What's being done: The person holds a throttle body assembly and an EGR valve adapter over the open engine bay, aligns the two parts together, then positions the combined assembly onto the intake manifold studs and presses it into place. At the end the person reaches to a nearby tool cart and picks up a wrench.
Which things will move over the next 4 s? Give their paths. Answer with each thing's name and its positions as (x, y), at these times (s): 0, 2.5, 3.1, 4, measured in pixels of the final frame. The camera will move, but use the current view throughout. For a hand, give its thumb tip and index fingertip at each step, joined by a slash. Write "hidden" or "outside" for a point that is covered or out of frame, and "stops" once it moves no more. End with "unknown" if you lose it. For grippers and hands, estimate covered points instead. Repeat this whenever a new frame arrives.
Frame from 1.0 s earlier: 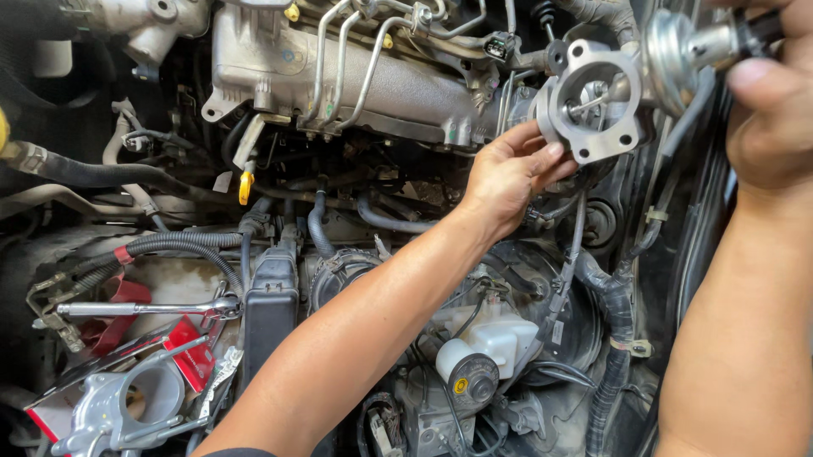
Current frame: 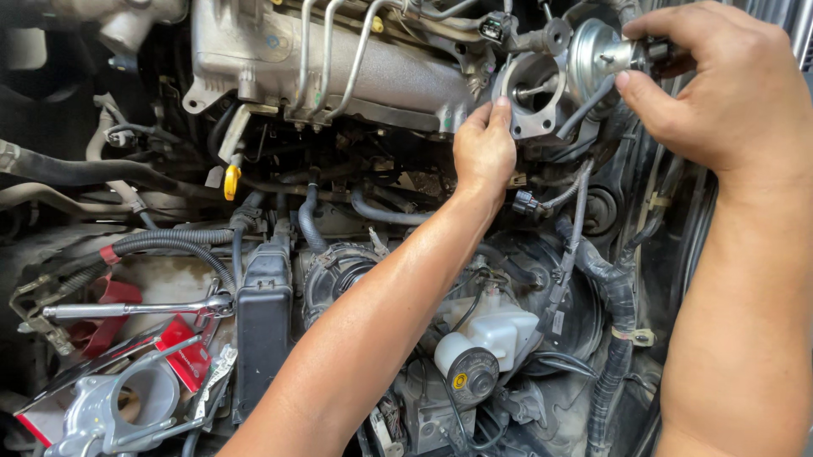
EGR valve with round metal actuator: (568, 79) (558, 84) (547, 76) (556, 75)
left hand: (502, 97)/(508, 101) (488, 106)/(504, 102) (483, 101)/(499, 101) (478, 101)/(494, 85)
right hand: (641, 84)/(648, 41) (634, 86)/(629, 45) (616, 95)/(624, 53) unknown

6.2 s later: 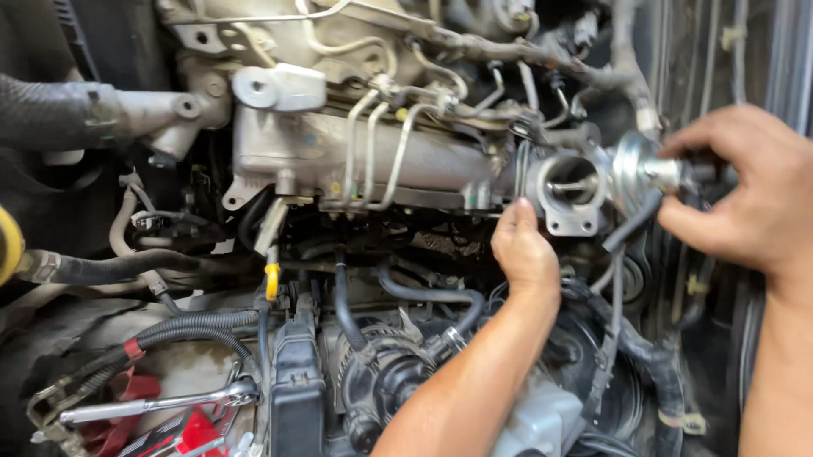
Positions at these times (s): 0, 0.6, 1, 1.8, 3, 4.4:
EGR valve with round metal actuator: (605, 185) (571, 176) (599, 175) (628, 178) (587, 201) (588, 198)

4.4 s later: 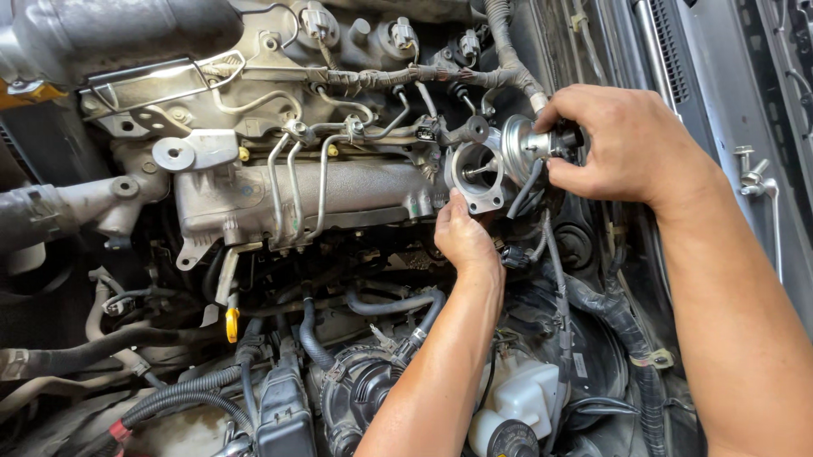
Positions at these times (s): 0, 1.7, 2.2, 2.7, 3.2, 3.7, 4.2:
EGR valve with round metal actuator: (503, 163) (524, 163) (530, 161) (530, 162) (530, 162) (530, 163) (534, 168)
aluminium intake adapter with long studs: outside outside outside outside outside outside (430, 278)
left hand: (450, 190)/(470, 190) outside outside outside outside outside (406, 386)/(415, 333)
right hand: (553, 162)/(548, 125) (571, 164)/(571, 120) (580, 164)/(582, 121) unknown

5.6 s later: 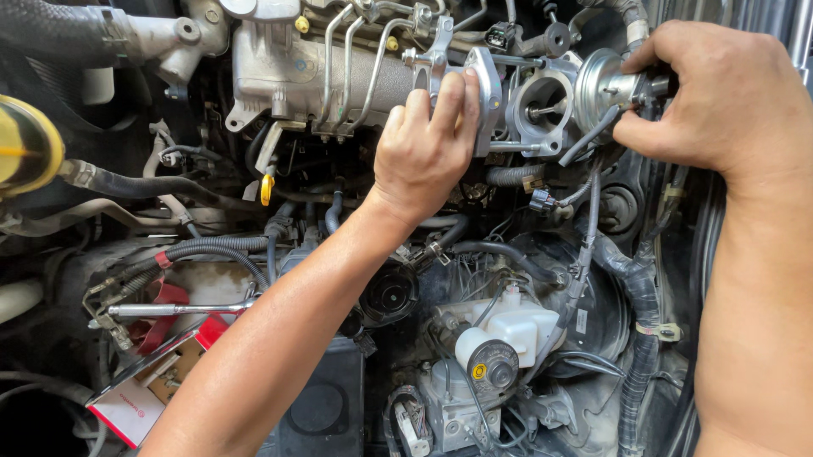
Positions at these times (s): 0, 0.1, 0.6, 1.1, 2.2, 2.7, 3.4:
aluminium intake adapter with long studs: (460, 96) (462, 95) (465, 97) (483, 104) (500, 98) (499, 102) (501, 107)
left hand: (451, 106)/(463, 65) (453, 105)/(463, 63) (457, 102)/(464, 67) (484, 108)/(488, 77) (508, 125)/(454, 69) (511, 129)/(451, 92) (505, 126)/(482, 92)
right hand: (618, 114)/(639, 69) (616, 115)/(640, 74) (621, 112)/(643, 76) (606, 114)/(627, 82) (603, 116)/(627, 66) (602, 122)/(627, 75) (604, 125)/(628, 84)

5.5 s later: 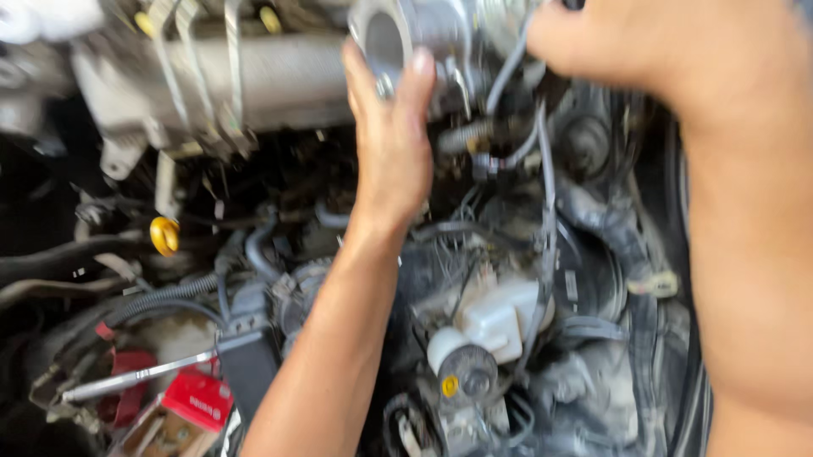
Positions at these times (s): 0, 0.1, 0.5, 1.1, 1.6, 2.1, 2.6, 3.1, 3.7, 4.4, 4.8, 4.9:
EGR valve with round metal actuator: hidden outside outside outside outside outside outside outside (457, 1) stops
aluminium intake adapter with long studs: (409, 38) (403, 33) (403, 32) (401, 37) (373, 15) (343, 6) (393, 12) (382, 11) (376, 49) (375, 40) stops
black electrical connector on a cable: (485, 165) (485, 165) (485, 165) (485, 165) (485, 165) (485, 165) (485, 165) (485, 165) (485, 165) (529, 108) (494, 140) (494, 135)
left hand: (411, 63)/(371, 33) (414, 46)/(359, 27) (466, 103)/(340, 33) (425, 100)/(360, 34) (433, 78)/(321, 29) (359, 61)/(321, 40) (367, 78)/(375, 49) (344, 80)/(364, 28) (331, 79)/(373, 45) (501, 163)/(521, 128) (501, 146)/(508, 132) (511, 147)/(524, 133)

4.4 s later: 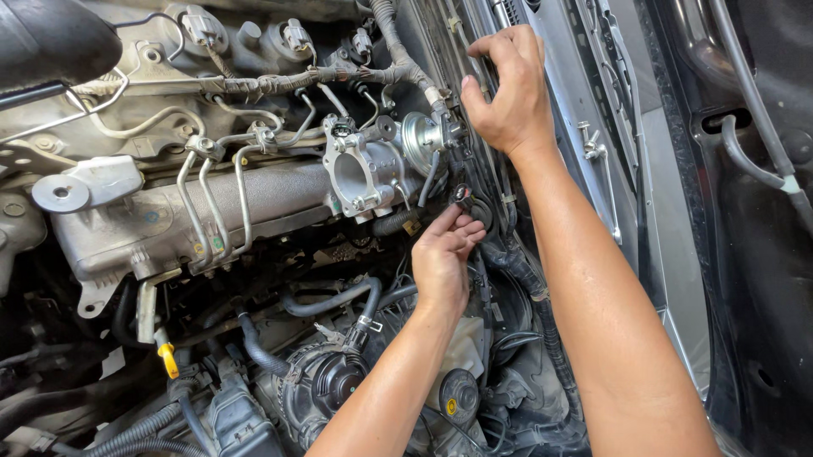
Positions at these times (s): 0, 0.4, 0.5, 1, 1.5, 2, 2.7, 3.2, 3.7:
black electrical connector on a cable: (462, 196) (439, 218) (440, 214) (479, 181) (450, 171) (476, 176) stops
left hand: (454, 231)/(459, 208) (448, 221)/(447, 211) (457, 220)/(460, 210) (467, 217)/(467, 199) (439, 191)/(430, 190) (445, 186)/(437, 193) (460, 194)/(452, 200) (454, 197)/(453, 205) (462, 204)/(451, 206)

